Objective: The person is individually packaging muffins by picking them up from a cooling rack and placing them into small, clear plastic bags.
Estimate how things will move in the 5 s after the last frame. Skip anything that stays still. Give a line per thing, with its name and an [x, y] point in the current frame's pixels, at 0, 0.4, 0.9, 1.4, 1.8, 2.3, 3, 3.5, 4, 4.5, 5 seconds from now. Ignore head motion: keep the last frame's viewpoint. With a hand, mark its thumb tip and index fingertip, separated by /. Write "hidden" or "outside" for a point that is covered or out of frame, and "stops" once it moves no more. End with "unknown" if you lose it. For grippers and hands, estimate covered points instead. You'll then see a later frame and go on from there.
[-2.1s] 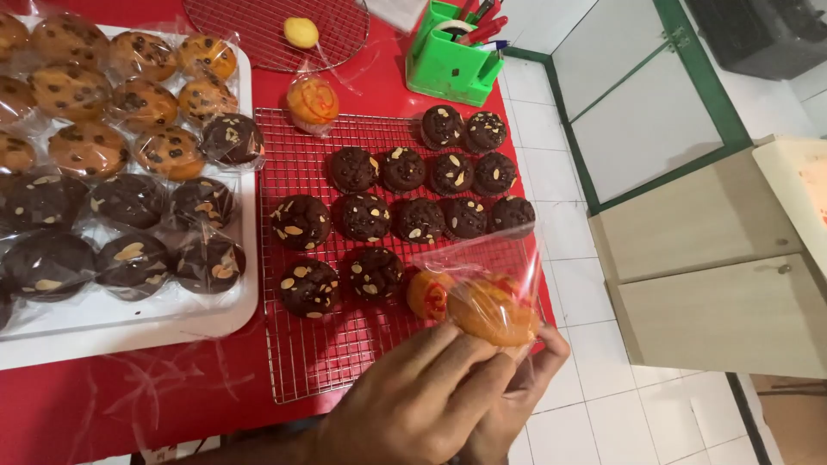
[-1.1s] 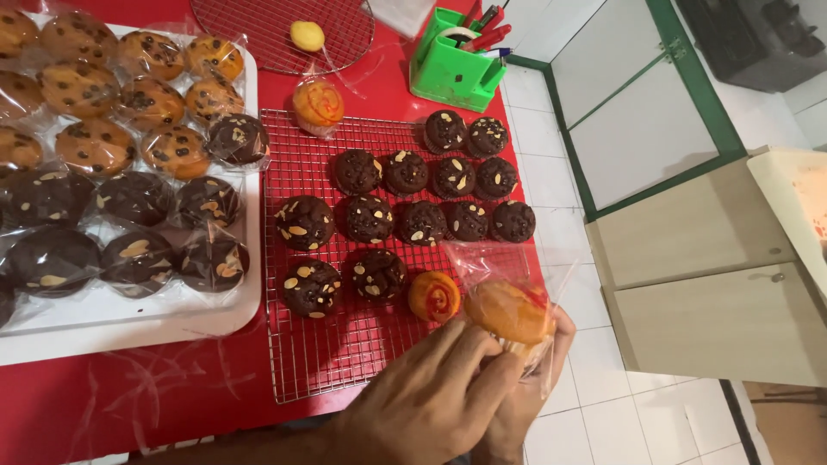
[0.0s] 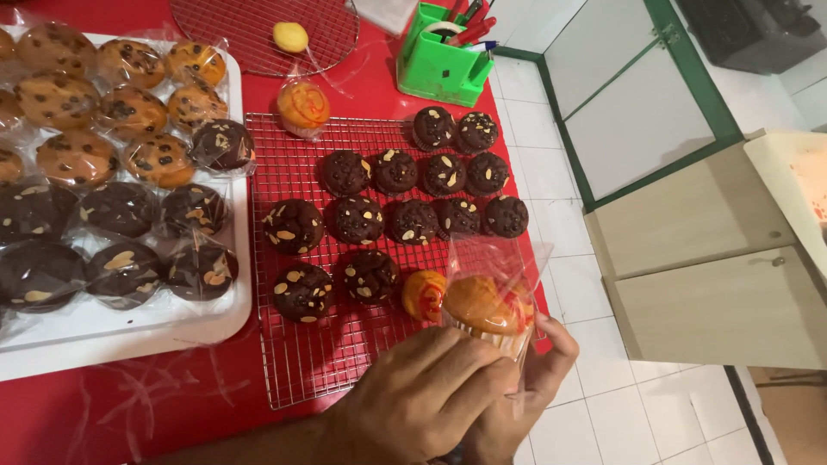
orange muffin with red swirl: [488, 311] [497, 308] [477, 328] [462, 321] [465, 349] [472, 339] [470, 337] [476, 329] [464, 327] stops
small clear plastic bag: [496, 300] [506, 303] [486, 319] [472, 318] [473, 345] [478, 338] [473, 337] [482, 328] [469, 327] stops
left hand: [501, 375]/[499, 375] [505, 372]/[502, 372] [525, 380]/[464, 264] [503, 382]/[443, 263] [453, 420]/[443, 301] [403, 410]/[415, 278] [396, 339]/[396, 332] [417, 348]/[415, 338] [401, 330]/[405, 344] [406, 343]/[407, 333] [393, 331]/[411, 326]
right hand: [498, 349]/[537, 325] [502, 332]/[523, 311] [500, 334]/[491, 297] [501, 318]/[468, 280] [479, 335]/[454, 305] [476, 334]/[464, 307] [476, 339]/[461, 317] [486, 337]/[466, 315] [479, 330]/[457, 309] [482, 335]/[454, 315] [490, 333]/[463, 313]

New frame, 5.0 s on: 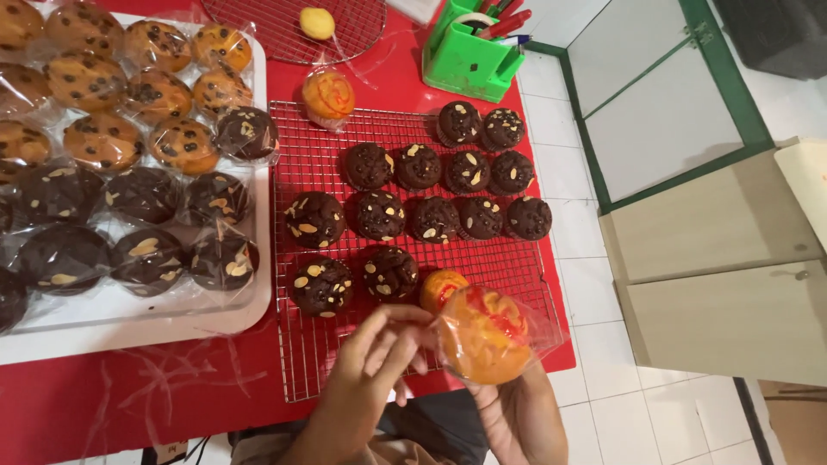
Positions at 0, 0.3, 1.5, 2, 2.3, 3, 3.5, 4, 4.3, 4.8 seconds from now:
orange muffin with red swirl: [486, 336] [456, 343] [457, 341] [447, 324] [423, 289] [447, 314] [477, 322] [483, 328] [498, 317] [492, 315]
small clear plastic bag: [491, 335] [461, 342] [463, 339] [454, 323] [430, 291] [447, 324] [467, 335] [473, 341] [486, 331] [484, 329]
left hand: [416, 333]/[432, 328] [498, 401]/[463, 285] [499, 388]/[451, 292] [483, 370]/[431, 274] [477, 325]/[418, 252] [470, 374]/[439, 277] [438, 368]/[431, 332] [429, 361]/[429, 347] [414, 420]/[439, 397] [436, 390]/[448, 379]
right hand: [512, 339]/[483, 315] [502, 344]/[473, 315] [486, 365]/[462, 327] [480, 351]/[451, 323] [509, 364]/[509, 314] [469, 351]/[443, 331] [495, 360]/[468, 310] [486, 375]/[451, 337] [493, 359]/[466, 318] [492, 350]/[475, 306]

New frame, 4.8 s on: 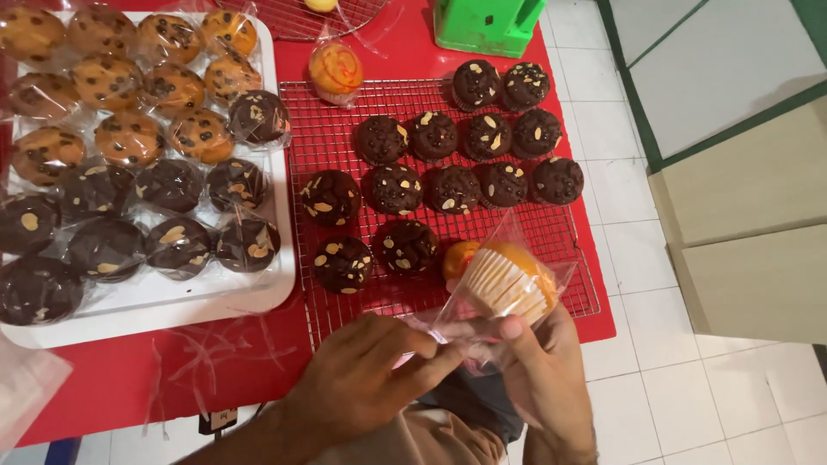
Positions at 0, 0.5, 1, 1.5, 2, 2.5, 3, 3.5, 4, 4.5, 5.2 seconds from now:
orange muffin with red swirl: [509, 283] [511, 282] [511, 277] [536, 264] [487, 268] [416, 284] [413, 299] [418, 295] [417, 302] [431, 303] [454, 317]
small clear plastic bag: [499, 297] [499, 297] [503, 290] [527, 277] [484, 280] [414, 300] [411, 313] [411, 312] [417, 316] [430, 307] [455, 317]
thin adhesive backing strip: hidden [437, 334] [439, 320] [438, 359] [246, 339] [259, 345] [259, 345] hidden hidden hidden hidden
left hand: [448, 360]/[459, 349] [473, 386]/[472, 361] [458, 349]/[466, 337] [422, 421]/[422, 401] [242, 377]/[238, 361] [250, 367]/[234, 347] [247, 350]/[230, 317] [379, 387]/[393, 371] [371, 384]/[371, 377] [394, 350]/[371, 355] [384, 355]/[372, 350]
right hand: [508, 318]/[492, 275] [504, 322]/[503, 282] [510, 311]/[494, 269] [537, 297]/[511, 262] [482, 305]/[461, 265] [426, 333]/[409, 301] [413, 349]/[395, 302] [424, 346]/[398, 298] [413, 350]/[400, 326] [418, 347]/[414, 317] [449, 361]/[456, 306]

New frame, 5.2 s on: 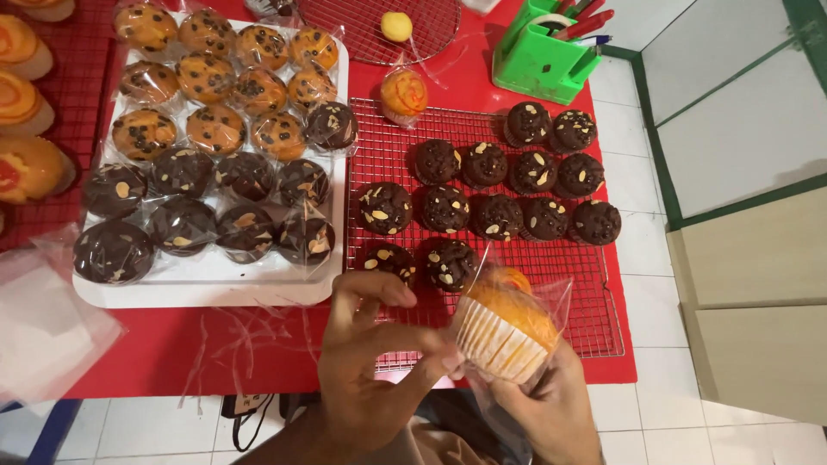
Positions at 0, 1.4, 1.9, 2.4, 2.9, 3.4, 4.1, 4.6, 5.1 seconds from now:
orange muffin with red swirl: [505, 331] [480, 297] [482, 325] [480, 342] [484, 377] [419, 333] [469, 299] [401, 99] [391, 131]
small clear plastic bag: [507, 331] [481, 300] [485, 322] [480, 339] [488, 373] [421, 331] [469, 297] [401, 99] [391, 133]
left hand: [454, 351]/[444, 345] [440, 322]/[434, 285] [445, 356]/[434, 321] [447, 355]/[441, 337] [426, 359]/[436, 342] [416, 389]/[370, 310] [476, 353]/[454, 240] [401, 142]/[406, 63] [396, 173]/[406, 75]
right hand: [486, 375]/[497, 324] [478, 371]/[496, 360] [515, 358]/[511, 299] [528, 351]/[468, 299] [527, 396]/[487, 359] [427, 379]/[432, 297] [469, 338]/[504, 278] [542, 374]/[567, 325] [549, 372]/[570, 330]

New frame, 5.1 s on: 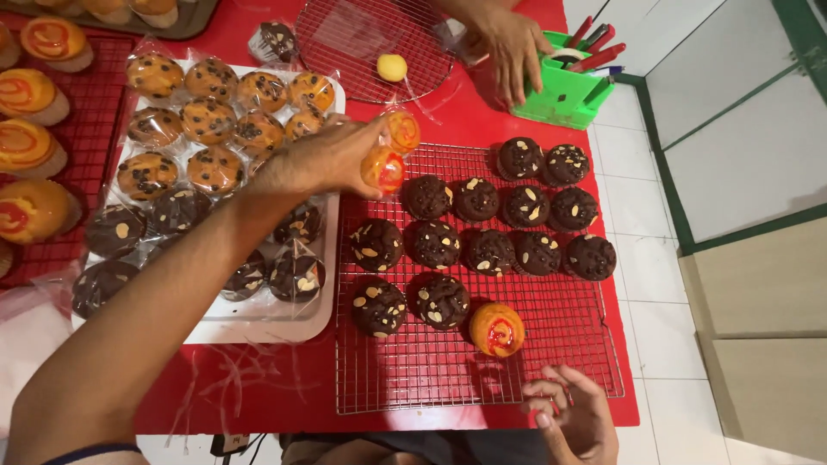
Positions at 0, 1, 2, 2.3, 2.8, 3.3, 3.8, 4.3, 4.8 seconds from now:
small clear plastic bag: hidden hidden outside outside outside [192, 376] [333, 335] [406, 352] [361, 371]
left hand: [387, 210]/[397, 116] [277, 295]/[272, 264] [70, 356]/[52, 348] [52, 357]/[13, 343] outside [146, 403]/[116, 401] [247, 394]/[264, 369] [329, 393]/[334, 380] [270, 396]/[278, 378]
right hand: [540, 415]/[561, 371] [502, 355]/[546, 329] [210, 431]/[205, 427] [192, 412]/[182, 404] [201, 416]/[191, 410] [230, 375]/[223, 331] [354, 351]/[355, 343] [443, 341]/[438, 326] [403, 330]/[408, 324]

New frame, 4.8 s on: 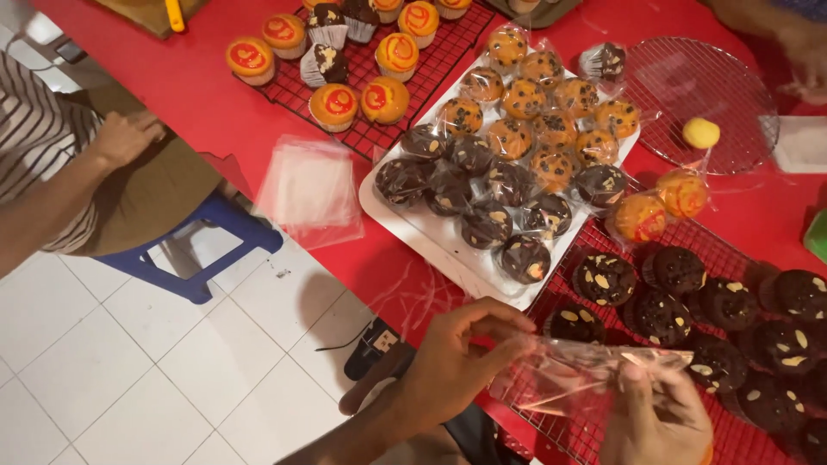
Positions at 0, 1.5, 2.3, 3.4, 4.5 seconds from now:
small clear plastic bag: [592, 377] [556, 322] [535, 271] [577, 292] [493, 314]
left hand: [530, 342]/[531, 332] [536, 357]/[553, 346] [493, 304]/[484, 264] [548, 388]/[549, 376] [485, 332]/[512, 261]
right hand: [631, 370]/[635, 368] [555, 400]/[591, 357] [549, 322]/[563, 329] [610, 353]/[627, 297] [557, 337]/[543, 289]

